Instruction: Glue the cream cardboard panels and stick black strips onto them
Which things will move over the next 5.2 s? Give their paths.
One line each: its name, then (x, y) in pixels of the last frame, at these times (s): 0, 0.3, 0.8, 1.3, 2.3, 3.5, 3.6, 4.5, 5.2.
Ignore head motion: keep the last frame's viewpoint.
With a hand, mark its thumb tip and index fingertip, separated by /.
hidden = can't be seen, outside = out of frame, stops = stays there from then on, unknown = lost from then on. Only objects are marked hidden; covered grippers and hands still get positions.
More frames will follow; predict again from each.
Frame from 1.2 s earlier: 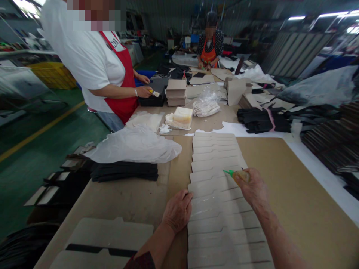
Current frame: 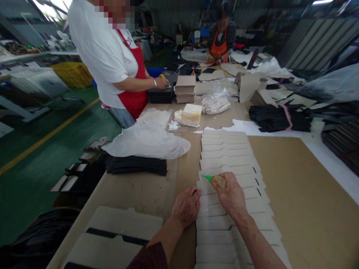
glue squeeze bottle with green nozzle: (219, 182) (226, 181) (237, 179) (230, 169) (231, 164) (259, 161) (262, 161) (263, 166) (264, 154)
left hand: (198, 199)/(203, 192) (198, 200)/(202, 192) (195, 187)/(199, 181) (200, 175)/(203, 166) stops
right hand: (215, 180)/(219, 179) (221, 179)/(225, 177) (234, 178)/(238, 176) (227, 168)/(232, 166) (228, 162)/(232, 161) (255, 159)/(260, 158) (257, 159)/(263, 158) (259, 163)/(264, 163) (259, 151)/(265, 152)

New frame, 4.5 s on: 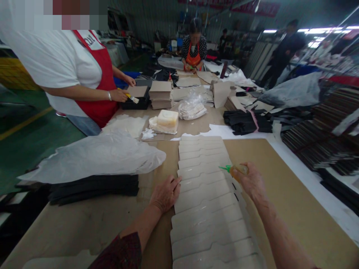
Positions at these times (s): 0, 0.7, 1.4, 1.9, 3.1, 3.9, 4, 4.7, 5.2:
glue squeeze bottle with green nozzle: (238, 171) (238, 159) (230, 158) (218, 160) (209, 161) (238, 156) (239, 155) (232, 153) (225, 152)
right hand: (235, 169)/(239, 168) (234, 157)/(239, 156) (225, 157)/(231, 157) (214, 159)/(219, 159) (205, 161)/(209, 160) (236, 152)/(242, 153) (236, 152)/(243, 152) (227, 150)/(233, 150) (220, 151)/(225, 151)

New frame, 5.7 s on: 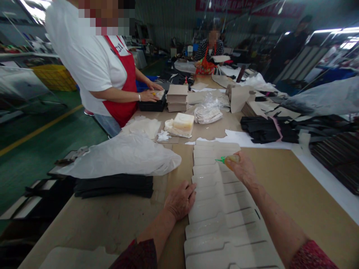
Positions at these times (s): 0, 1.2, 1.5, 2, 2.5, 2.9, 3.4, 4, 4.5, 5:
glue squeeze bottle with green nozzle: (232, 160) (223, 160) (238, 158) (252, 160) (254, 159) (255, 157) (248, 154) (233, 151) (217, 150) (211, 150)
right hand: (228, 159)/(233, 159) (220, 159)/(224, 158) (234, 158)/(238, 157) (246, 158)/(252, 158) unknown

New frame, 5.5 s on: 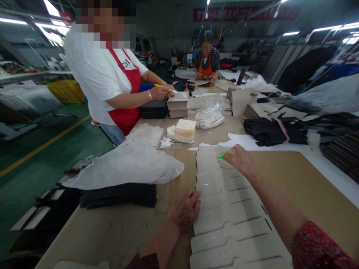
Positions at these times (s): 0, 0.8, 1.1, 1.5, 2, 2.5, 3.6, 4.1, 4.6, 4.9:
glue squeeze bottle with green nozzle: (230, 155) (212, 150) (215, 150) (223, 150) (229, 149) (241, 150) (257, 152) (257, 151) (254, 149) (251, 148)
right hand: (226, 154)/(231, 153) (209, 150)/(213, 148) (213, 150)/(216, 149) (221, 149)/(224, 148) (228, 149)/(231, 146) (238, 149)/(242, 147) (252, 151)/(257, 149) (253, 149)/(259, 149) (250, 147)/(256, 145) (247, 146)/(252, 144)

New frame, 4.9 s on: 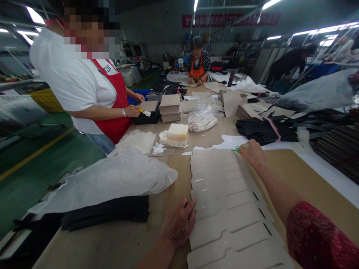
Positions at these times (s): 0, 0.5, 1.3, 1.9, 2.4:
glue squeeze bottle with green nozzle: (245, 149) (234, 148) (213, 148) (202, 148) (223, 146)
right hand: (241, 148)/(246, 145) (231, 148)/(235, 146) (211, 148)/(215, 145) (201, 147)/(204, 144) (219, 146)/(224, 143)

